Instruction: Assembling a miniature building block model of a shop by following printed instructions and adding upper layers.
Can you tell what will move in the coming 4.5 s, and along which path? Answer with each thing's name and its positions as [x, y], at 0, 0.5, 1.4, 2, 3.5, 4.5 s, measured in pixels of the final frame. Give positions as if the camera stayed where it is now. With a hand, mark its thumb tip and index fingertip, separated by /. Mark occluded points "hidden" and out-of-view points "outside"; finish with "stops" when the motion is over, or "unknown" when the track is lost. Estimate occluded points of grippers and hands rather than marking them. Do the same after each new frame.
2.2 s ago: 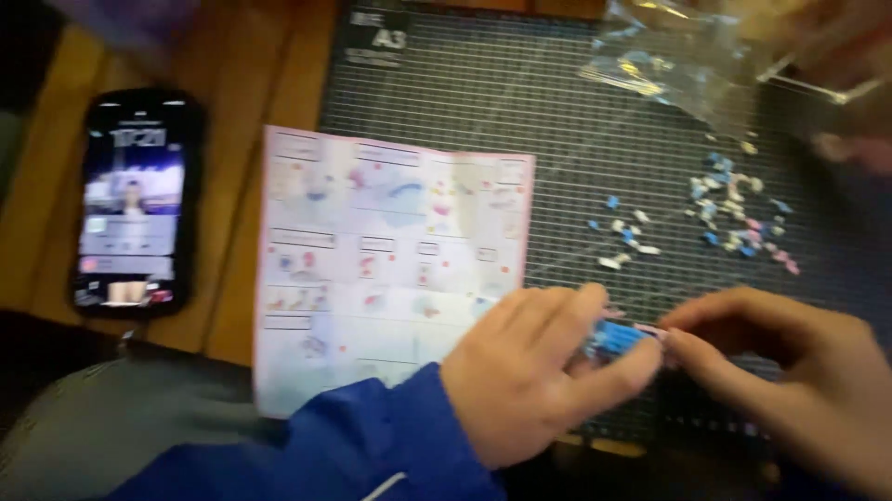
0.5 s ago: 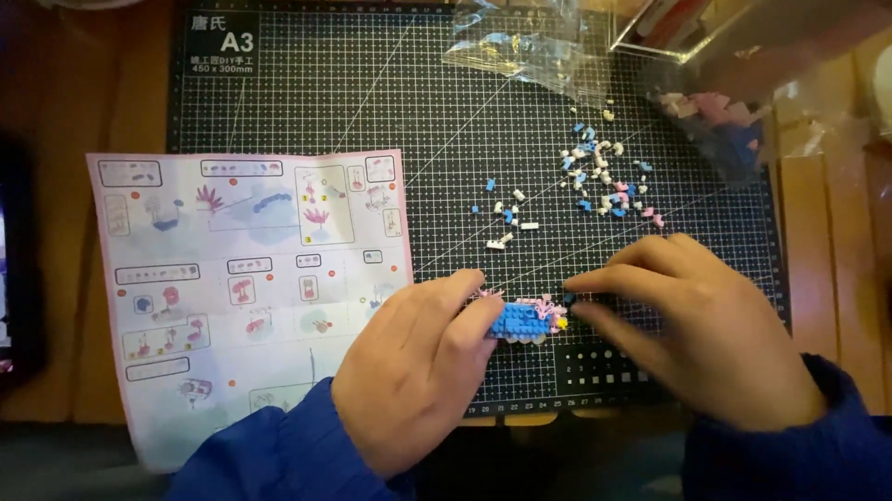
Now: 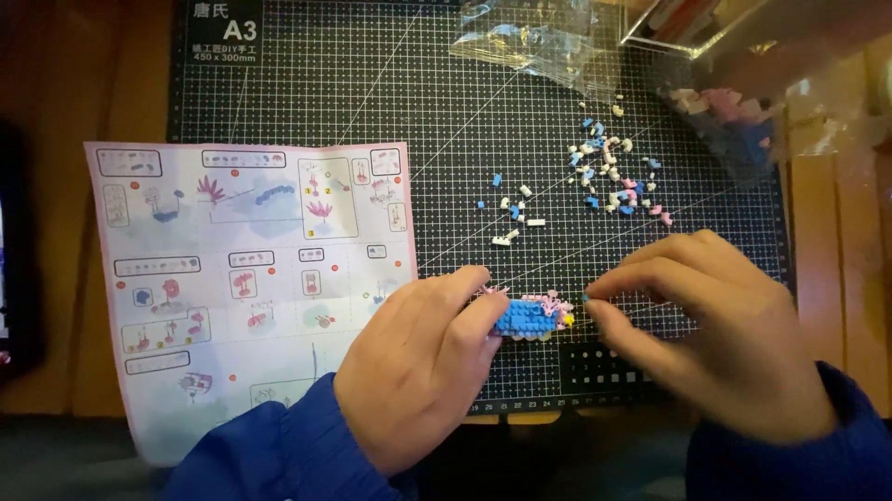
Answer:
tiny blue brick: [587, 292] [559, 327] [531, 358] [534, 319] [530, 316] hidden
left hand: [490, 327]/[501, 294] [499, 353]/[510, 315] [514, 356]/[512, 347] [497, 326]/[503, 316] [495, 314]/[501, 308] [509, 321]/[524, 321]
right hand: [592, 309]/[594, 297] [565, 336]/[574, 320] [541, 361]/[544, 354] [547, 332]/[551, 311] [549, 327]/[548, 309] [535, 332]/[543, 328]

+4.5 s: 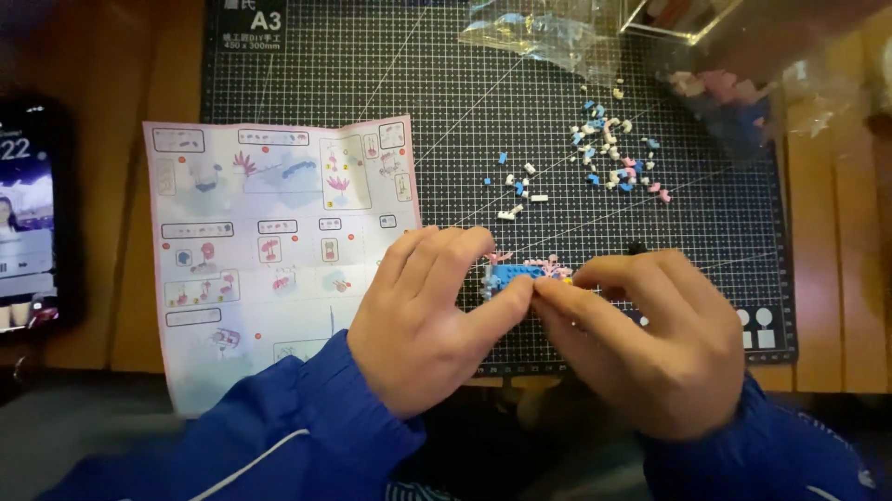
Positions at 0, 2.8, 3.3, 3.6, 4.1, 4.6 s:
blue and pink miniature block shop model: [524, 277] [473, 268] [479, 252] [480, 260] [497, 274] [503, 278]
left hand: [512, 277]/[526, 277] [463, 264]/[481, 280] [460, 256]/[485, 264] [455, 259]/[489, 266] [495, 289]/[510, 280] [482, 285]/[505, 275]

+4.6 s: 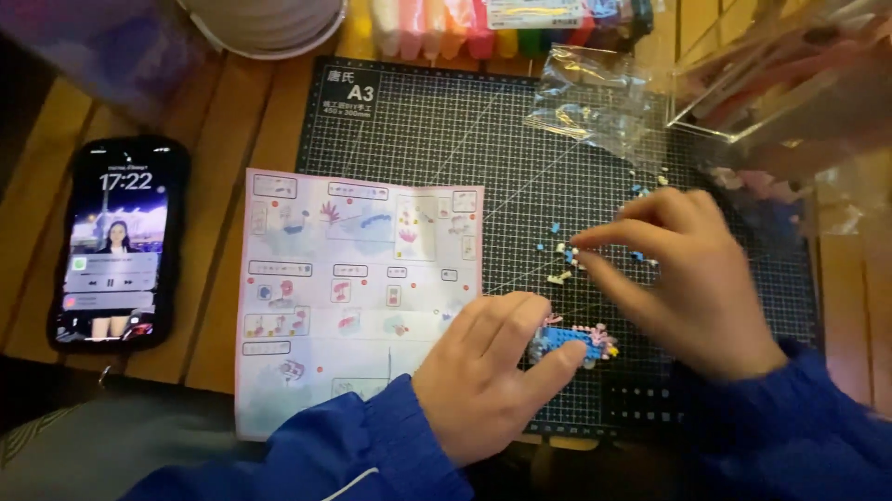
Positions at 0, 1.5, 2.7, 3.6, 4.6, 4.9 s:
left hand: [549, 348]/[575, 342] [550, 370]/[581, 349] [537, 342]/[584, 340] [566, 354]/[563, 323] [557, 347]/[557, 318] [559, 347]/[557, 318]

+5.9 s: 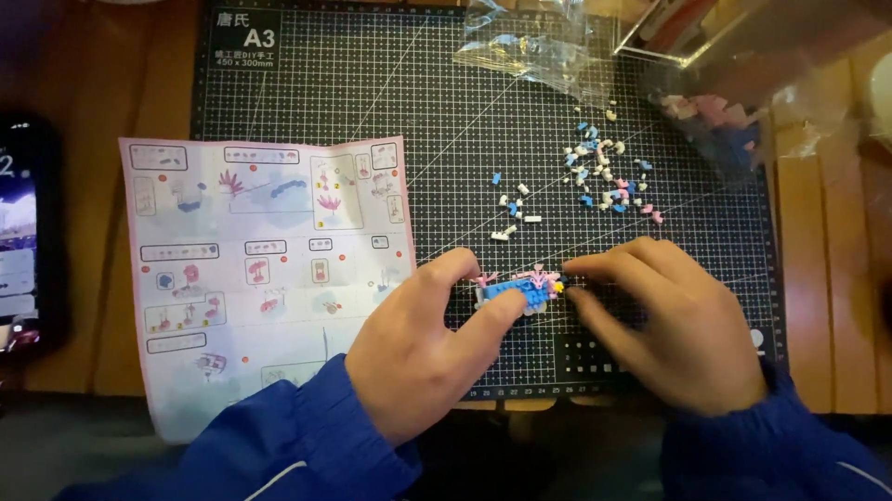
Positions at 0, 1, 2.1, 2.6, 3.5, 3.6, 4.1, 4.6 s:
pink-bordered instruction sheet: [273, 281] [273, 281] [273, 281] [273, 281] [273, 281] [273, 281] [313, 290] [341, 427]
blue and pink miniature block shop model: [517, 291] [515, 294] [515, 293] [519, 294] [526, 294] [522, 291] [512, 271] [528, 259]
left hand: [488, 311]/[514, 291] [507, 314]/[508, 290] [498, 312]/[513, 293] [501, 309]/[511, 291] [505, 339]/[492, 287] [474, 354]/[462, 290] [220, 320]/[127, 267] outside/[150, 402]
right hand: [574, 297]/[569, 269] [541, 293]/[548, 287] [536, 311]/[532, 297] [555, 312]/[549, 290] [536, 316]/[542, 256] [537, 314]/[545, 251] [526, 297]/[534, 280] [533, 426]/[543, 327]

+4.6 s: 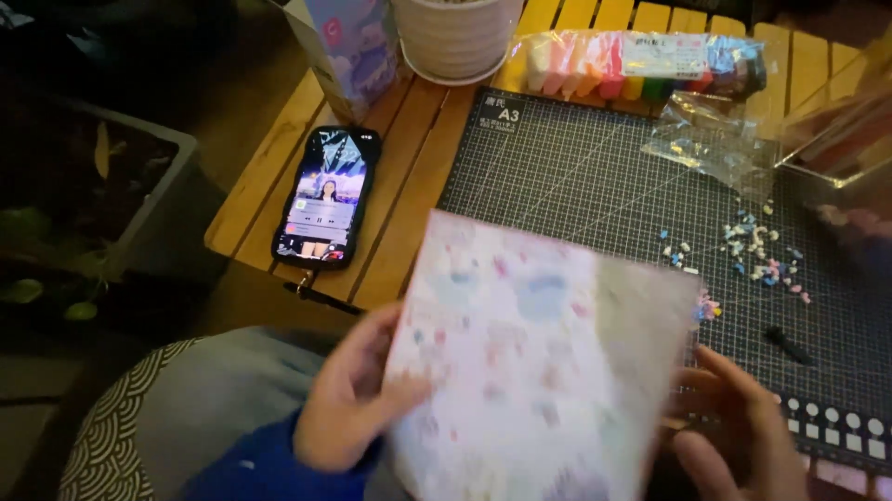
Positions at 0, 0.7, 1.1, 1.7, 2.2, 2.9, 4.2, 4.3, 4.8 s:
pink-bordered instruction sheet: [537, 373] [592, 465] [599, 467] [604, 475] [598, 477] [595, 480] [488, 410] [481, 393] [476, 374]
blue and pink miniature block shop model: [704, 305] [704, 305] [704, 305] [704, 305] [704, 305] [704, 305] [704, 305] [704, 305] [686, 308]
left hand: [430, 382]/[421, 312] [495, 497]/[505, 419] [504, 500]/[510, 429] outside/[506, 443] outside/[507, 443] [496, 499]/[508, 448] [438, 429]/[430, 373] [435, 418]/[424, 365] [456, 384]/[435, 340]
right hand: [684, 434]/[700, 357] [705, 467]/[681, 440] [695, 440]/[672, 414] [693, 444]/[674, 417] [700, 460]/[684, 433] [698, 467]/[685, 437] [695, 412]/[721, 361] [702, 368]/[742, 307] [691, 331]/[705, 290]

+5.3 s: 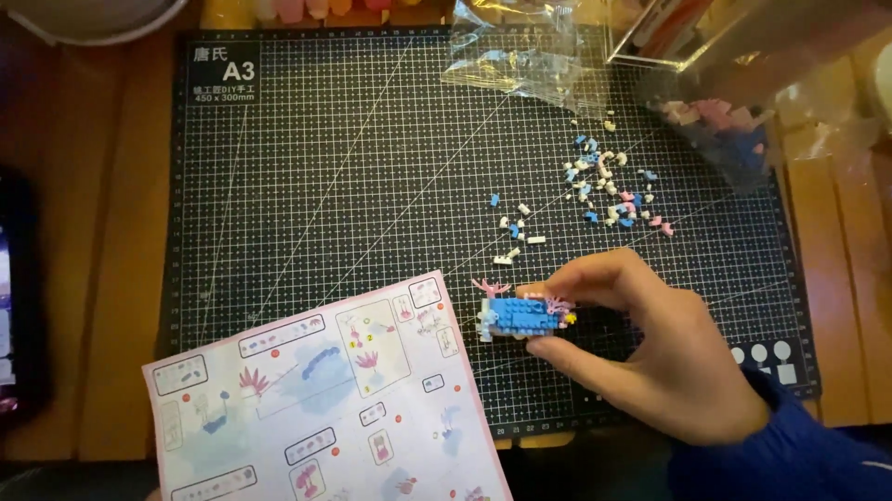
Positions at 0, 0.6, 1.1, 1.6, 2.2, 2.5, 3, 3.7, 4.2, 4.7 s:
pink-bordered instruction sheet: [328, 431] [345, 442] [338, 500] outside outside outside outside [349, 478] [292, 406] [292, 416]
blue and pink miniature block shop model: [523, 315] [526, 311] [549, 294] [576, 275] [595, 265] [608, 261] [581, 274] [512, 311] [507, 331] [494, 423]
left hand: [330, 395]/[301, 351] outside/[257, 439] outside/[269, 472] outside/[251, 475] outside/[257, 475] outside/[256, 484] outside/[270, 482] outside/[255, 463] [223, 471]/[161, 384] outside/[344, 374]
right hand: [537, 351]/[550, 288] [540, 349]/[542, 294] [554, 331]/[558, 274] [572, 307]/[583, 258] [584, 298]/[587, 275] [601, 291]/[602, 270] [578, 308]/[584, 281] [523, 347]/[529, 299] [518, 359]/[523, 314] [537, 443]/[553, 428]

